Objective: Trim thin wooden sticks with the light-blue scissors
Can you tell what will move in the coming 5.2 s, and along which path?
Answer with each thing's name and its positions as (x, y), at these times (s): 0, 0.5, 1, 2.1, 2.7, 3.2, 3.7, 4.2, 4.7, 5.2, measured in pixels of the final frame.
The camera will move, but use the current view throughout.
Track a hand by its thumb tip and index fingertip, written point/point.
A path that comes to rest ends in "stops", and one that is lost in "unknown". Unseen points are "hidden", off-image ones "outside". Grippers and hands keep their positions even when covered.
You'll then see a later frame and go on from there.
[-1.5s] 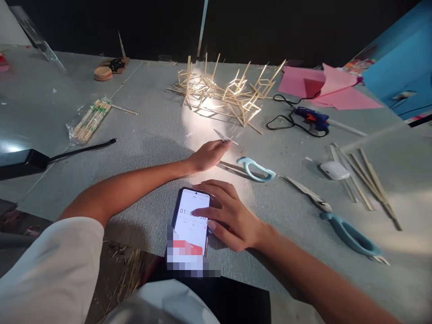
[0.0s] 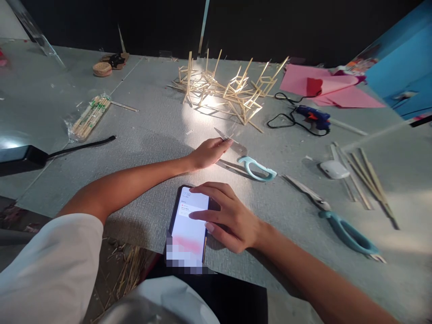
light-blue scissor half: (245, 159) (240, 150) (240, 149) (239, 150) (241, 151) (237, 148) (244, 149) (240, 151) (236, 155) (243, 163)
left hand: (233, 140)/(222, 153) (233, 140)/(223, 152) (236, 134)/(221, 147) (239, 135)/(221, 148) (241, 137)/(220, 147) (241, 137)/(222, 146) (239, 135)/(218, 147) (240, 136)/(227, 150) (234, 135)/(223, 151) (237, 142)/(230, 159)
right hand: (209, 227)/(191, 220) (225, 181)/(226, 159) (237, 157)/(241, 156) (233, 160)/(237, 160) (233, 159)/(238, 159) (234, 158)/(238, 158) (242, 153)/(243, 153) (236, 161)/(237, 155) (217, 208)/(218, 184) (216, 206)/(216, 195)

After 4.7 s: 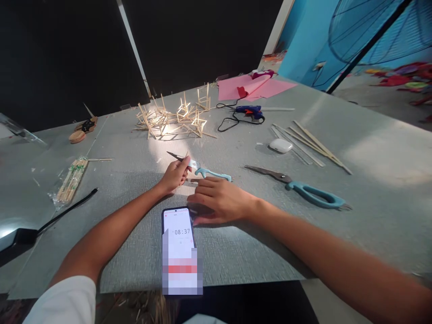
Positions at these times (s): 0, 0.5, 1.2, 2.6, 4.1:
light-blue scissor half: (200, 170) (207, 175) (207, 177) (202, 173) (200, 165)
right hand: (194, 224)/(190, 202) (194, 223)/(193, 212) (193, 222)/(190, 215) (191, 228)/(187, 221) (193, 213)/(183, 207)

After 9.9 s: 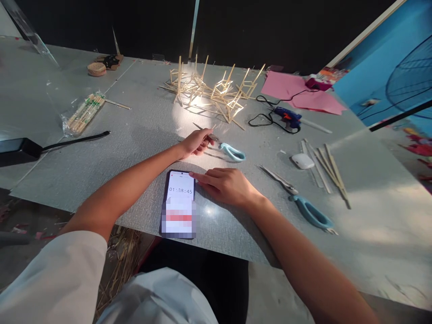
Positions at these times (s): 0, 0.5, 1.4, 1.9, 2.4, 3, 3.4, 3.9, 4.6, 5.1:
right hand: (202, 183)/(190, 175) (202, 184)/(190, 176) (202, 184)/(191, 176) (202, 184)/(190, 177) (202, 184)/(191, 177) (202, 183)/(190, 176) (201, 184)/(190, 175) (219, 159)/(227, 139) (225, 148)/(227, 151) (220, 149)/(226, 152)

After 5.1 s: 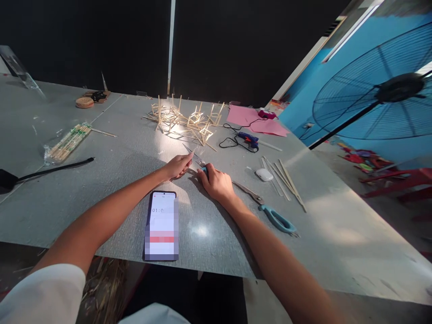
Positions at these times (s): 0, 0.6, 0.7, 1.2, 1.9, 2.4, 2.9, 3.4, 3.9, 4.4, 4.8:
left hand: (193, 153)/(188, 166) (196, 151)/(185, 163) (198, 149)/(186, 161) (194, 148)/(192, 157) (193, 145)/(179, 159) (190, 149)/(181, 159) (190, 160)/(183, 164) (192, 158)/(187, 163) stops
right hand: (198, 171)/(204, 173) (198, 169)/(206, 170) (198, 167)/(206, 169) (198, 164)/(205, 165) (200, 162)/(205, 163) (199, 165)/(205, 166) (196, 172)/(203, 174) (198, 170)/(204, 172) stops

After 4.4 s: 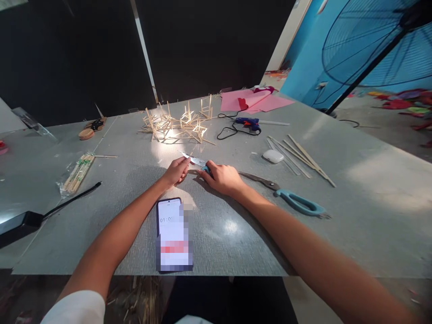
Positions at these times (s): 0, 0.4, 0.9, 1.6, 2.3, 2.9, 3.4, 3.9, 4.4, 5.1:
light-blue scissor half: (204, 165) (203, 165) (207, 162) (203, 168) (209, 160) (203, 166) (222, 152) (203, 166) (207, 163) (211, 158)
left hand: (192, 158)/(189, 167) (193, 156)/(188, 166) (190, 159)/(188, 165) (195, 161)/(188, 174) (201, 166)/(185, 176) (194, 158)/(185, 171) (197, 161)/(183, 170) (193, 171)/(181, 170) (192, 171)/(180, 169) (191, 170)/(178, 168)
right hand: (199, 172)/(208, 172) (200, 170)/(208, 169) (203, 168)/(210, 169) (199, 175)/(205, 173) (204, 165)/(209, 164) (199, 173)/(205, 171) (212, 158)/(219, 160) (198, 172)/(205, 171) (202, 169)/(208, 166) (207, 163)/(212, 161)

